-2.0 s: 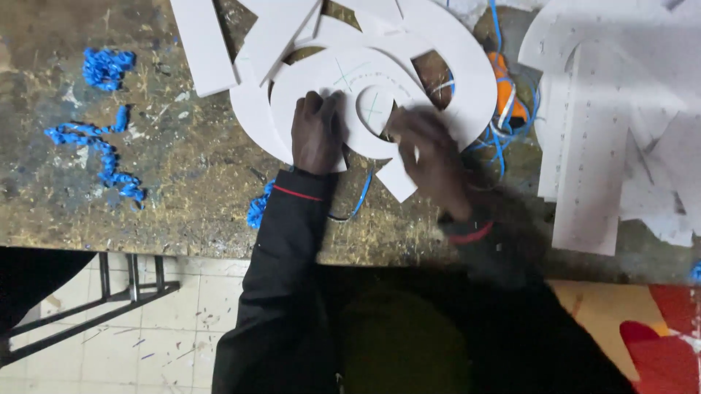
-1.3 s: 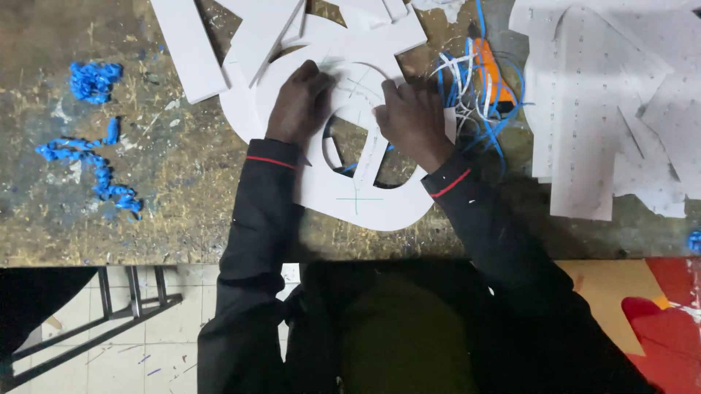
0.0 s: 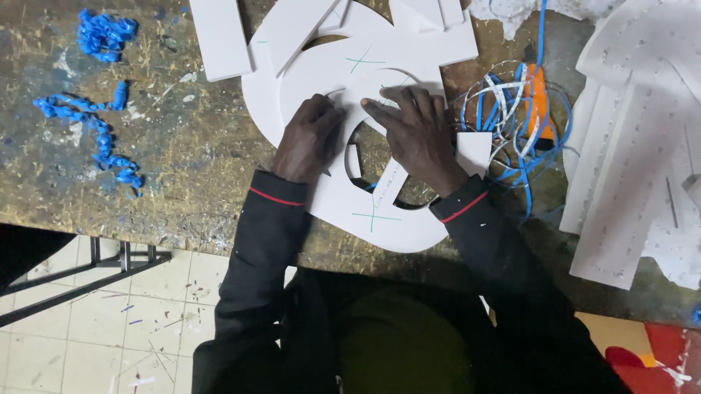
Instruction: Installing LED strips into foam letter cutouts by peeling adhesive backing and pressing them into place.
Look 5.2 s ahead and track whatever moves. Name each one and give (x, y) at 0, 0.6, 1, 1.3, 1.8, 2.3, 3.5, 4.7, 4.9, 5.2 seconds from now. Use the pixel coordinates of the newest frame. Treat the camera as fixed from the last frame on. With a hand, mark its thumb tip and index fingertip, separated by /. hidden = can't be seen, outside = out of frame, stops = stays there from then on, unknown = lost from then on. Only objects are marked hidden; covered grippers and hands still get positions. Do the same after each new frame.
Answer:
white foam letter a: (389, 164) (387, 161) (414, 151) (432, 138) (405, 169) (398, 172) (396, 175) stops
white LED strip: (355, 105) (342, 106) (344, 92) (272, 75) (388, 99) (387, 95) (389, 103) (378, 108) stops
curly blue adhesive backing strip: hidden (288, 206) (292, 197) (286, 202) (223, 123) stops
left hand: (338, 121)/(346, 114) (297, 125)/(304, 116) (248, 124)/(250, 115) (136, 120)/(145, 110) (364, 115)/(372, 89) (372, 123)/(365, 91) (373, 127)/(371, 108) (373, 127)/(368, 113) stops
right hand: (390, 127)/(366, 106) (372, 107)/(362, 72) (439, 87)/(449, 57) (468, 72)/(487, 38) (412, 116)/(428, 86) (415, 115)/(422, 106) (415, 119)/(410, 100) (414, 124)/(388, 107) (412, 122)/(383, 106) (411, 121)/(378, 108)

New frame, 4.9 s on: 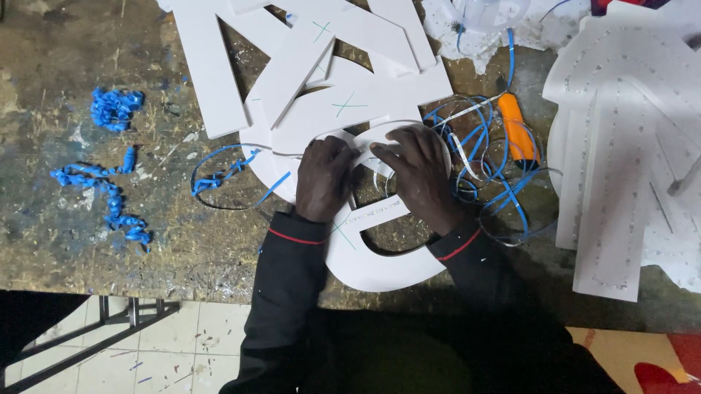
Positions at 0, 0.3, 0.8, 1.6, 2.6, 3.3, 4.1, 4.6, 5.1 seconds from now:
white LED strip: (365, 150) (362, 152) (367, 152) (361, 153) (363, 151) (358, 156) (337, 146) (360, 150) (357, 154)
curly blue adhesive backing strip: (221, 177) (221, 177) (221, 177) (221, 177) (221, 177) (221, 177) (273, 235) (221, 166) (221, 166)
white plastic reel: (485, 4) (485, 4) (485, 4) (485, 4) outside (425, 18) stops
left hand: (363, 167)/(358, 156) (365, 166)/(361, 156) (356, 166)/(359, 156) (350, 160)/(358, 154) (349, 155)/(357, 144) (357, 163)/(347, 135) (191, 138)/(179, 122) (342, 157)/(346, 151) (340, 175)/(346, 163)
right hand: (399, 159)/(370, 147) (398, 158)/(365, 149) (396, 153)/(374, 142) (461, 64)/(477, 32) (498, 47)/(497, 46) (381, 165)/(385, 131) (400, 152)/(405, 129) (394, 149)/(382, 143) (396, 152)/(373, 155)

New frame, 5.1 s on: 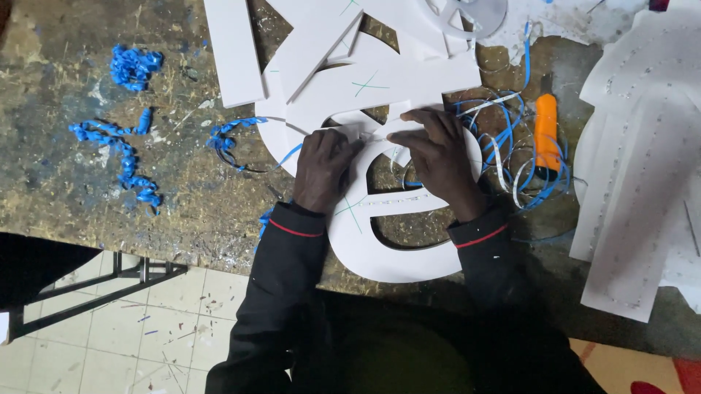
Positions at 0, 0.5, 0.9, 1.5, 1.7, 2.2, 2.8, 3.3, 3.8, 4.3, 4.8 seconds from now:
white foam letter a: (399, 199) (397, 199) (395, 201) (392, 192) (387, 188) (404, 164) (411, 167) (375, 207) (395, 207) (389, 200) (392, 201)
white LED strip: (372, 138) (369, 141) (365, 143) (393, 123) (392, 129) (391, 115) (394, 135) (392, 136) (402, 137) (399, 132) (392, 136)
left hand: (352, 158)/(361, 146) (354, 161)/(366, 149) (356, 162)/(365, 150) (383, 130)/(385, 124) (387, 131)/(385, 122) (379, 114)/(382, 109) (377, 134)/(380, 130) (379, 133)/(381, 127) (390, 145)/(384, 129) (375, 136)/(383, 128) (373, 139)/(378, 136)
right hand: (413, 140)/(389, 140) (408, 144)/(381, 145) (401, 146)/(375, 144) (420, 153)/(405, 133) (433, 64)/(426, 40) outside outside outside (446, 116)/(439, 94) (431, 139)/(416, 126) (424, 146)/(401, 137)

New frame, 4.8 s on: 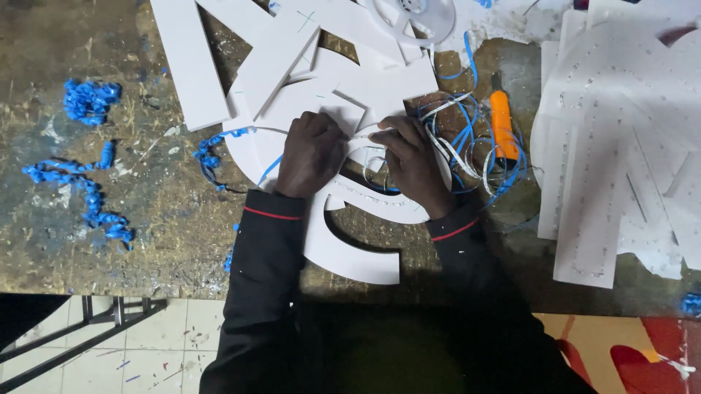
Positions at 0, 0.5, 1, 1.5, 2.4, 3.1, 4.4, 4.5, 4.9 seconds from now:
white foam letter a: (367, 200) (367, 200) (375, 197) (380, 192) (376, 192) (378, 190) (389, 189) (396, 192) (401, 187)
white LED strip: (359, 138) (354, 141) (366, 140) (371, 140) (356, 148) (355, 148) (390, 140) (398, 142) (385, 150)
curly blue adhesive backing strip: (210, 153) (210, 153) (210, 153) (210, 153) (210, 153) (210, 153) (245, 238) (247, 221) (256, 214)
left hand: (342, 142)/(346, 139) (345, 150)/(348, 145) (343, 159)/(357, 145) (345, 165)/(360, 143) (348, 162)/(349, 151) (353, 173)/(354, 155) (384, 160)/(382, 146) (387, 153)/(390, 142) (361, 155)/(364, 149)
right hand: (390, 144)/(368, 137) (376, 148)/(360, 143) (406, 153)/(381, 139) (412, 153)/(388, 141) (401, 155)/(368, 141) (396, 159)/(364, 148) (401, 171)/(397, 137) (406, 172)/(404, 139) (413, 164)/(405, 144)

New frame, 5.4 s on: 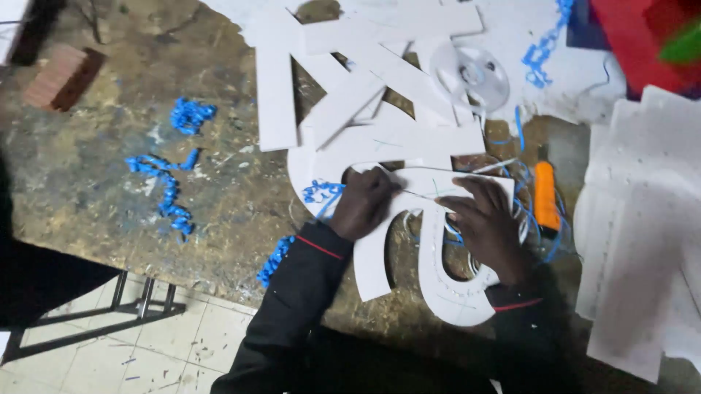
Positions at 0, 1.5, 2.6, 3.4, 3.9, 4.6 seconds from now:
white foam letter a: (432, 235) (428, 217) (426, 218) (420, 237) (424, 245) (425, 236)
white LED strip: (418, 195) (420, 177) (400, 180) (405, 184) (413, 196) (416, 193)
curly blue adhesive backing strip: (285, 243) (266, 255) stops
left hand: (392, 195)/(402, 187) (400, 180)/(406, 170) (384, 179)/(385, 173) (393, 183)/(388, 181) (400, 195)/(393, 195) (409, 197)/(405, 197)
right hand: (450, 212)/(438, 201) (454, 198)/(435, 182) (418, 191)/(411, 182) (405, 203)/(418, 185) (420, 209)/(426, 204) (419, 205)/(425, 197)

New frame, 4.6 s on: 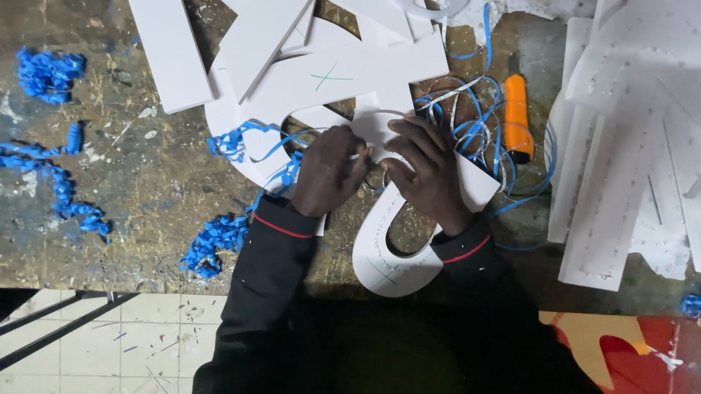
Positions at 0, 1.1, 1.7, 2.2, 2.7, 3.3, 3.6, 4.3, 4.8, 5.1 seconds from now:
white foam letter a: (392, 197) (393, 204) (399, 207) (402, 205) (401, 204) (395, 210) (413, 194) (407, 197) stops
white LED strip: (375, 147) (367, 151) (369, 152) (367, 154) (362, 156) (350, 158) (333, 143) (371, 135) (365, 137) (363, 136)
curly blue adhesive backing strip: (217, 241) (217, 241) (217, 241) (217, 241) (217, 241) (217, 241) (229, 227) (218, 241) stops
left hand: (368, 152)/(363, 152) (357, 152)/(349, 150) (350, 154)/(335, 156) (356, 158)/(341, 163) (355, 159)/(340, 166) (335, 165)/(329, 167) (235, 166)/(231, 173) (337, 141)/(330, 124) (334, 137)/(327, 140) (334, 138)/(326, 142)
right hand: (380, 161)/(386, 150) (365, 169)/(370, 151) (378, 170)/(389, 153) (386, 163)/(378, 156) (389, 162)/(372, 157) (367, 171)/(364, 158) (410, 147)/(414, 129) (401, 151)/(405, 134) (403, 146)/(395, 136) (401, 145)/(392, 136)

